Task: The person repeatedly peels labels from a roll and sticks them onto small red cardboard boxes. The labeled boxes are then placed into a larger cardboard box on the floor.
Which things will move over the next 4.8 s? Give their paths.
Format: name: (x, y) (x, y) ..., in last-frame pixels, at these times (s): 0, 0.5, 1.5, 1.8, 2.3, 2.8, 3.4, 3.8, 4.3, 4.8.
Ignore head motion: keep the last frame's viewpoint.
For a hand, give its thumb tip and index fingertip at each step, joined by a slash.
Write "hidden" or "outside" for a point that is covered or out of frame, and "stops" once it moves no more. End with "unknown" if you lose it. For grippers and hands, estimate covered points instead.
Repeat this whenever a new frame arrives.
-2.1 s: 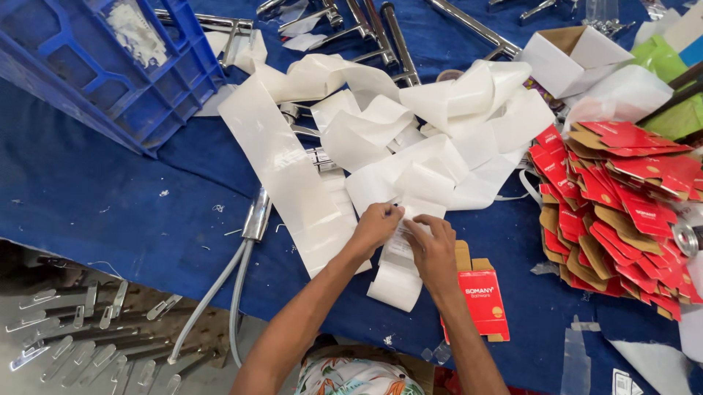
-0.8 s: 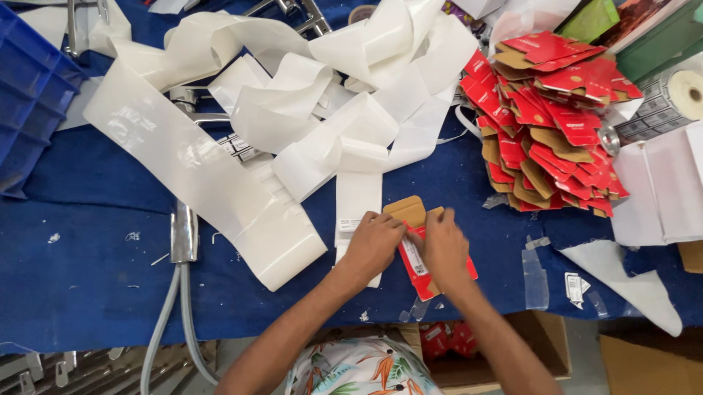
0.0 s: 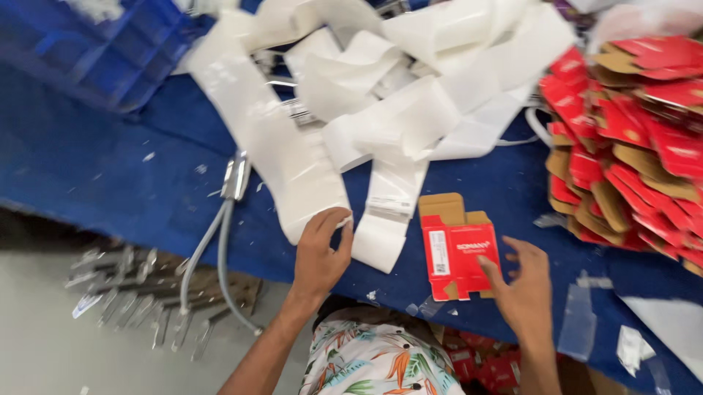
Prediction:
wide white label strip: (269, 137) (273, 131) (273, 119) (266, 123) stops
flat red cardboard box: (460, 252) (460, 252) (460, 252) (460, 252) (460, 252) (460, 252) (546, 344) outside hidden hidden
long white barcode label: (439, 252) (439, 252) (439, 252) hidden hidden hidden (519, 339) hidden hidden hidden
small white QR label: hidden (344, 209) (313, 191) (378, 215) (461, 209) (434, 209) (557, 307) outside hidden hidden
left hand: (348, 226)/(347, 211) (309, 228)/(299, 222) (309, 175)/(312, 170) (293, 170)/(262, 168) (437, 250)/(424, 212) (430, 248)/(429, 229) (491, 286)/(500, 273) (492, 308)/(496, 298) (446, 283)/(446, 277) (451, 289)/(453, 285)
right hand: (476, 261)/(501, 239) (386, 256)/(390, 240) (318, 199)/(311, 185) (382, 228)/(378, 215) (460, 208)/(467, 183) (430, 212)/(444, 163) (562, 367)/(574, 343) outside (668, 227)/outside outside

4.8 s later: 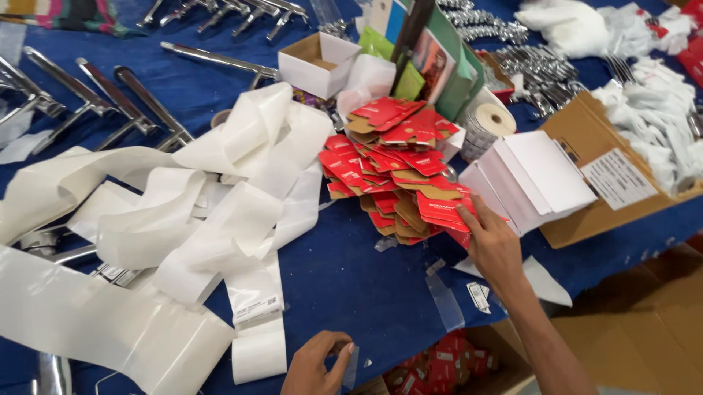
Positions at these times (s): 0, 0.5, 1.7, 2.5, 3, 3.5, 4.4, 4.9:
flat red cardboard box: (450, 212) (434, 318) (406, 293) (347, 281) (391, 266) (350, 271) (346, 305) (346, 305)
left hand: (349, 344)/(350, 339) (396, 336)/(399, 307) (345, 301)/(352, 299) (339, 297)/(336, 292) unknown
right hand: (474, 229)/(462, 205) (471, 287)/(467, 263) (428, 296)/(427, 283) (366, 280)/(381, 259) (387, 288)/(395, 263) (373, 297)/(376, 276) (281, 304)/(292, 278) (270, 290)/(281, 281)

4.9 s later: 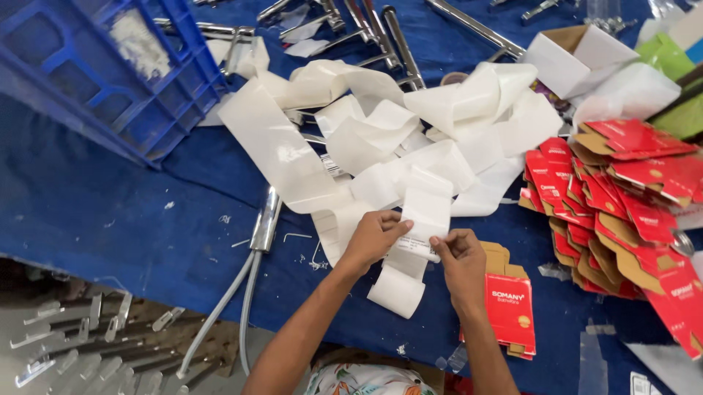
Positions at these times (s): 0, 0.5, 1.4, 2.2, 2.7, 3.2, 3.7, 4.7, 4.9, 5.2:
narrow white label strip: (420, 233) (420, 226) (399, 232) stops
flat red cardboard box: (503, 305) (503, 305) (503, 305) (503, 305) (503, 305) (503, 305) (503, 305) (503, 305) (489, 301) outside
long white barcode label: (417, 248) (409, 235) (468, 287) (462, 293) (462, 293) (462, 293) (462, 293) (462, 293) (464, 293) (547, 384)
small white QR label: hidden hidden hidden hidden (350, 228) (318, 213) (488, 256) (463, 257) (473, 257) (594, 357)
left hand: (408, 223)/(404, 221) (407, 217)/(406, 228) (459, 268)/(465, 252) (345, 249)/(324, 241) (309, 206)/(310, 208) (309, 185)/(311, 190) (428, 262)/(422, 237) (460, 283)/(466, 268) (462, 275)/(473, 264) (493, 303)/(498, 287)
right hand: (431, 241)/(443, 240) (408, 243)/(409, 232) (467, 274)/(487, 276) (470, 278)/(489, 255) (359, 229)/(379, 206) (315, 224)/(313, 210) (490, 255)/(491, 252) (479, 259)/(492, 239) (506, 270)/(528, 256) outside

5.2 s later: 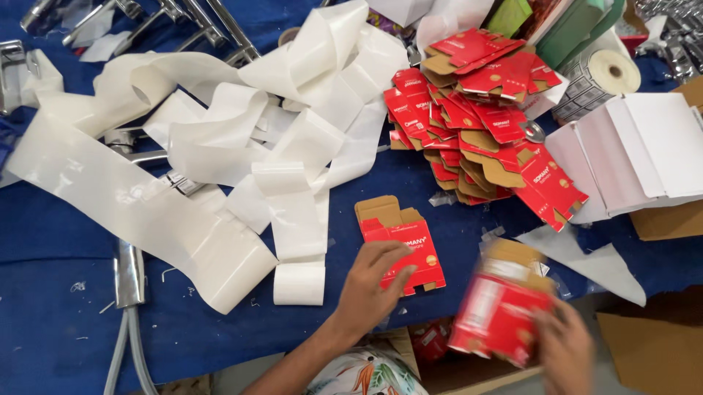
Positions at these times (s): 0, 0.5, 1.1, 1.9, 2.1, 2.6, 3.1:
narrow white label strip: (297, 225) (297, 225) (313, 211) (321, 207) (313, 208) (312, 230) (312, 230)
long white barcode label: hidden hidden (317, 233) (319, 217) (324, 234) (395, 250) (393, 252)
left hand: (402, 269)/(401, 253) (312, 253)/(302, 238) (298, 208)/(294, 214) (316, 194)/(316, 203) (297, 180)/(297, 187) (398, 305)/(398, 293) (389, 309)/(395, 291)

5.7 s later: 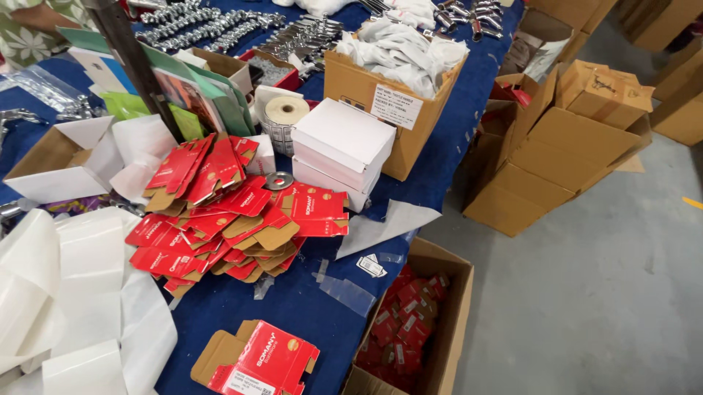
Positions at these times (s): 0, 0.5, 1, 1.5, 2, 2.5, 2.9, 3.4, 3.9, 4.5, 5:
narrow white label strip: (82, 373) (82, 373) (82, 373) (82, 373) (82, 373) (82, 373) (82, 373) (82, 373) (82, 373) outside outside
flat red cardboard box: (264, 360) (264, 360) (264, 360) (264, 360) (264, 360) (264, 360) (264, 360) (348, 350) (404, 363) hidden hidden
long white barcode label: (249, 384) (249, 384) (249, 384) (249, 384) (249, 384) (249, 384) (249, 384) (320, 380) hidden hidden hidden
small white QR label: hidden hidden outside outside (265, 336) (226, 362) (239, 351) (314, 327) hidden hidden hidden

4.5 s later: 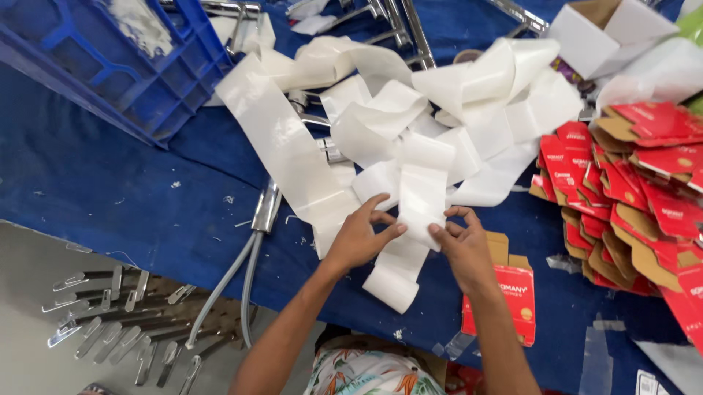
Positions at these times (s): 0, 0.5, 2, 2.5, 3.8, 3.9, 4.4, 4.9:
narrow white label strip: (417, 219) (415, 209) (397, 225) stops
flat red cardboard box: (503, 296) (503, 296) (493, 284) (496, 291) stops
long white barcode label: hidden (421, 203) (480, 284) (478, 293) (478, 293) (478, 293) hidden hidden
small white QR label: hidden hidden hidden hidden (316, 227) (316, 240) (521, 255) (475, 251)
left hand: (403, 231)/(389, 202) (423, 190)/(422, 204) (465, 270)/(486, 251) (326, 274)/(303, 256) (324, 179)/(332, 183) (315, 176)/(309, 176) (485, 290)/(482, 237) (485, 297)/(481, 254)
right hand: (429, 227)/(442, 215) (419, 220)/(425, 206) (484, 312)/(508, 262) (367, 270)/(380, 231) (330, 235)/(322, 230) (336, 246)/(328, 240) (525, 253)/(524, 254) (479, 247)/(490, 244)

